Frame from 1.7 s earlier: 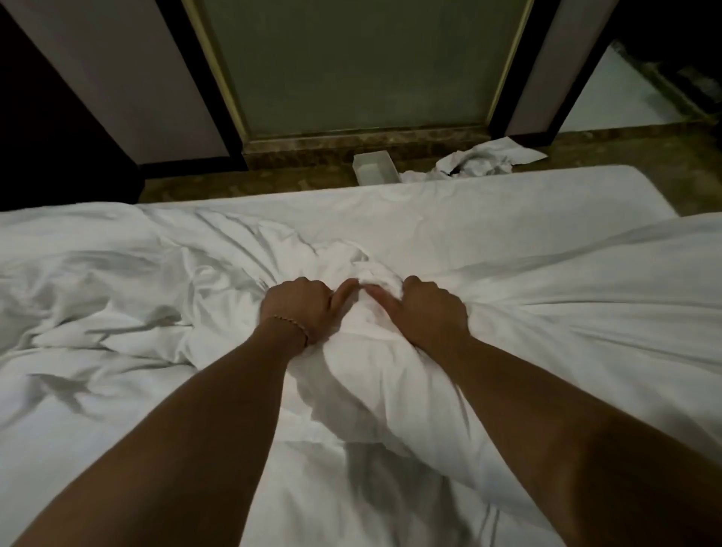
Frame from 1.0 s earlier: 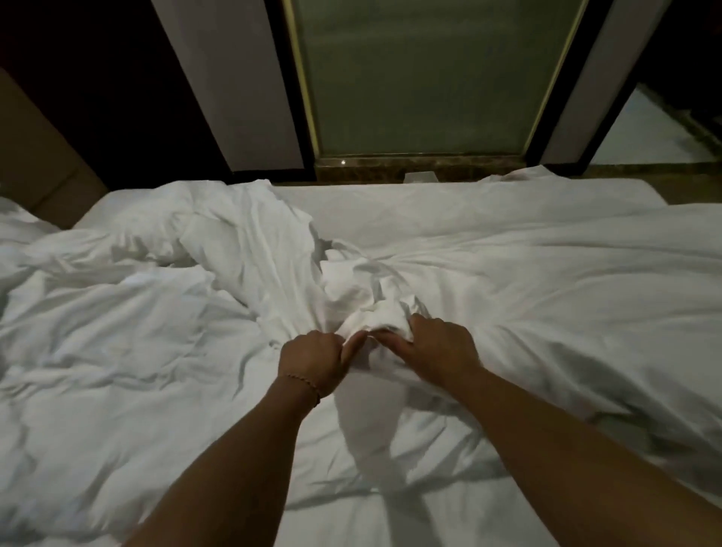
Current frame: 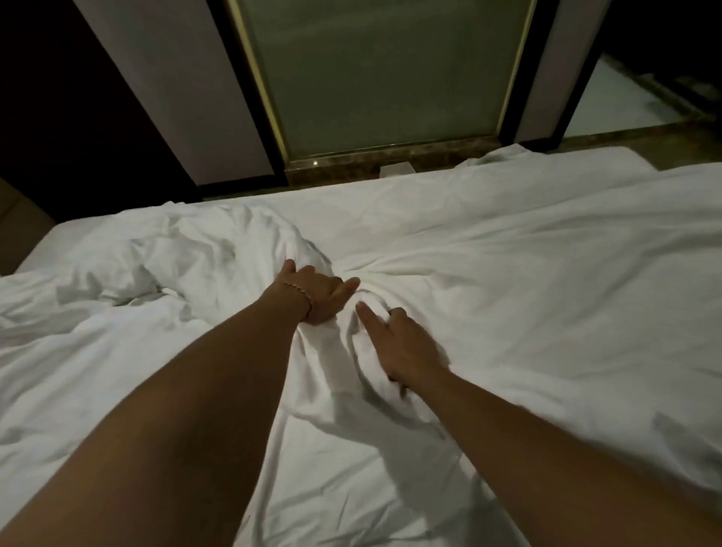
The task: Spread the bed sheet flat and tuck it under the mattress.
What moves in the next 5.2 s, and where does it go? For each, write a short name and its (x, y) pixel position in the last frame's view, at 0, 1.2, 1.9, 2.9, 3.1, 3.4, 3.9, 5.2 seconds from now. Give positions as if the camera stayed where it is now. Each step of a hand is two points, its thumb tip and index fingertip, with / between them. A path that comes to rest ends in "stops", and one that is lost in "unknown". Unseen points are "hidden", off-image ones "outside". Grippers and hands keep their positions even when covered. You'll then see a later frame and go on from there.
white bed sheet: (355, 344) (211, 433) (213, 339) (39, 449) (85, 448) (66, 437) (66, 393) outside
left hand: (355, 282)/(342, 288) (178, 359)/(175, 375) (213, 239)/(226, 241) outside outside outside outside outside
right hand: (359, 307)/(382, 319) (215, 413)/(276, 406) (169, 266)/(224, 291) outside outside/(13, 495) outside outside outside

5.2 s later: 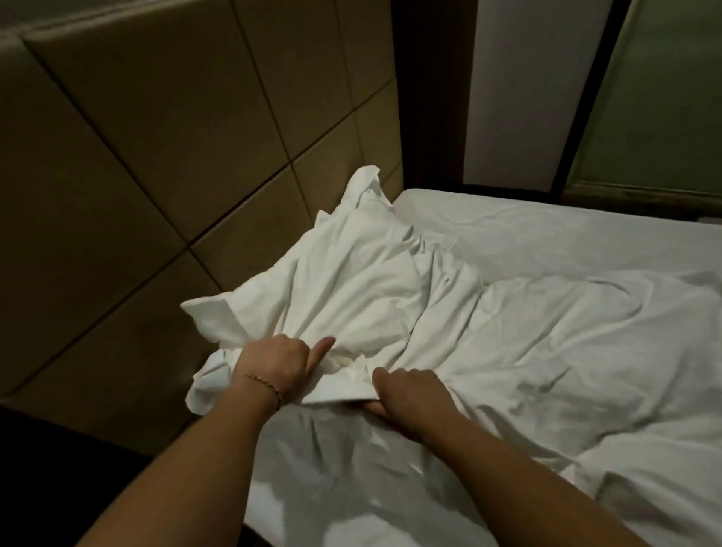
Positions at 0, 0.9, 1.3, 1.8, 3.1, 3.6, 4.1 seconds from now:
white bed sheet: (541, 372) (493, 353) (528, 358) (624, 406) (439, 318) (385, 327) (398, 316)
left hand: (333, 343)/(300, 366) (380, 277)/(367, 241) (373, 286)/(353, 252) (444, 329)/(434, 294) (326, 283)/(283, 271) (310, 302)/(266, 311) (317, 306)/(287, 327)
right hand: (352, 399)/(380, 378) (397, 363)/(417, 332) (435, 373)/(457, 354) (615, 415)/(625, 401) (334, 271)/(329, 244) (305, 287)/(307, 267) (301, 288)/(330, 273)

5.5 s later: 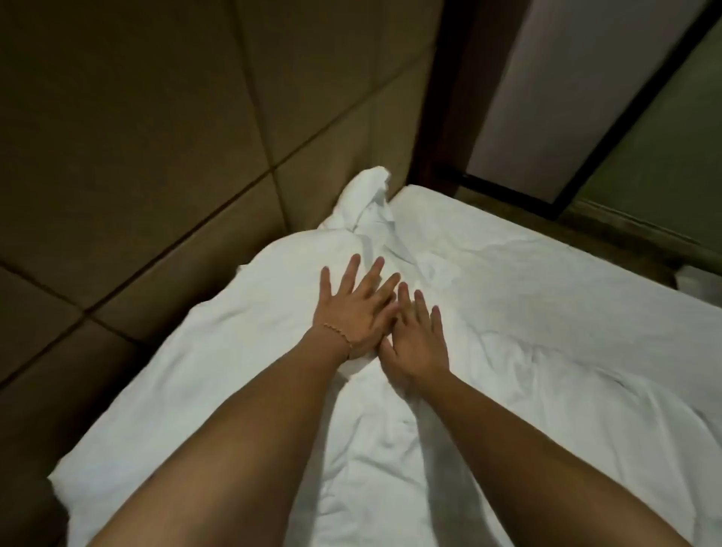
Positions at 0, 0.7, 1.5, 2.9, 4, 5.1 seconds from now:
white bed sheet: (496, 451) (608, 546) outside outside outside outside
left hand: (397, 302)/(398, 269) (478, 421)/(473, 375) outside outside outside/(715, 402) outside
right hand: (380, 327)/(389, 290) (489, 440)/(496, 411) outside outside outside outside

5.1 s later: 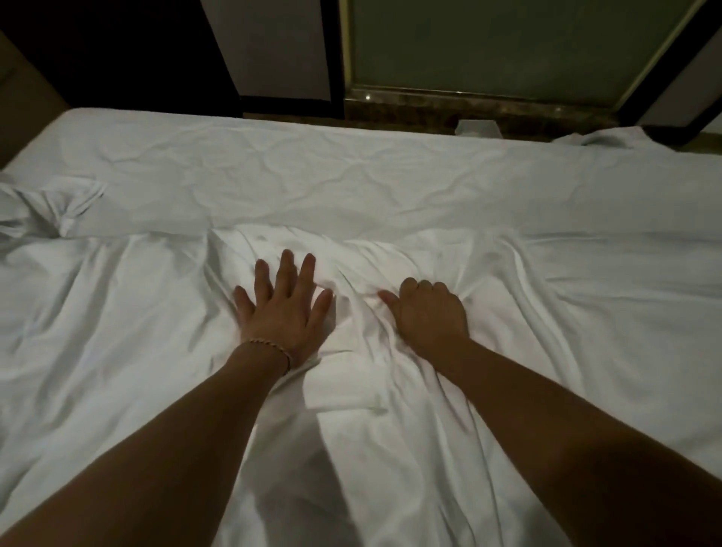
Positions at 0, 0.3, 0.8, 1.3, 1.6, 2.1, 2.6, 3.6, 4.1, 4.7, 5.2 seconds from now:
white bed sheet: (395, 389) (386, 390) (405, 385) (425, 392) (423, 390) (470, 448) (525, 498) outside outside outside outside
left hand: (325, 293)/(309, 254) (325, 308)/(302, 263) (325, 308)/(296, 263) (327, 305)/(304, 265) (335, 309)/(313, 270) (410, 354)/(388, 304) (502, 497)/(447, 409) outside/(680, 471) outside/(705, 448) outside outside
right hand: (386, 297)/(418, 313) (399, 264)/(414, 267) (507, 265)/(546, 259) (570, 227)/(594, 214) (566, 267)/(580, 261) (542, 430)/(577, 365) (637, 491)/(706, 432) outside outside outside outside

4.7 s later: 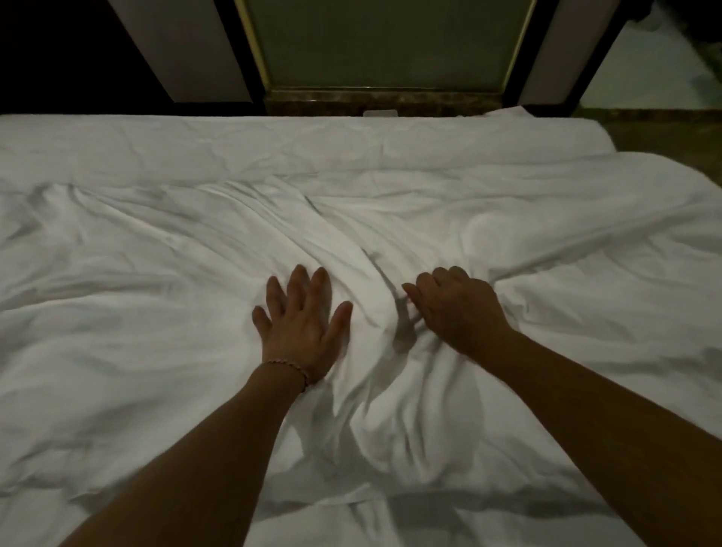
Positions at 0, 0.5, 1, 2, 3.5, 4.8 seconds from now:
white bed sheet: (361, 327) (412, 330) (407, 334) (416, 335) (472, 335) (469, 291)
left hand: (345, 305)/(316, 269) (388, 307)/(328, 283) (394, 308)/(336, 281) (402, 307)/(347, 274) (461, 303)/(420, 263) (481, 228)/(452, 194)
right hand: (412, 280)/(436, 296) (482, 321)/(498, 301) (459, 303)/(469, 310) (530, 290)/(530, 303) (603, 247)/(618, 275) (622, 199)/(644, 223)

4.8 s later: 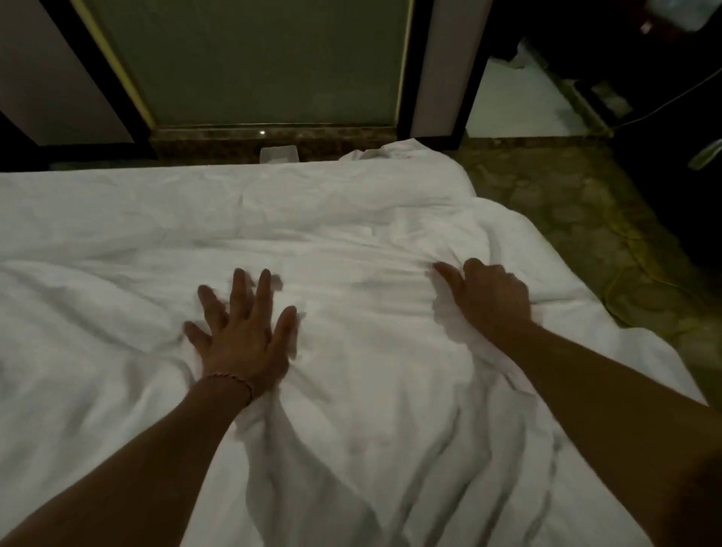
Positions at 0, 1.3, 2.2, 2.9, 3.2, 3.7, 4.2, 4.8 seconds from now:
white bed sheet: (299, 378) (261, 349) (281, 358) (319, 298) (310, 333) (314, 377) (304, 414) (300, 450)
left hand: (292, 310)/(264, 270) (248, 256)/(223, 230) (266, 255)/(244, 229) (307, 195)/(269, 207) (322, 242)/(294, 240) (361, 287)/(339, 259) (387, 413)/(359, 356) (414, 450)/(356, 420)
right hand: (438, 262)/(469, 279) (329, 210)/(342, 223) (411, 223)/(436, 213) (476, 128)/(480, 134) (445, 221)/(462, 214) (442, 285)/(450, 246) (526, 373)/(538, 322) (533, 405)/(547, 382)

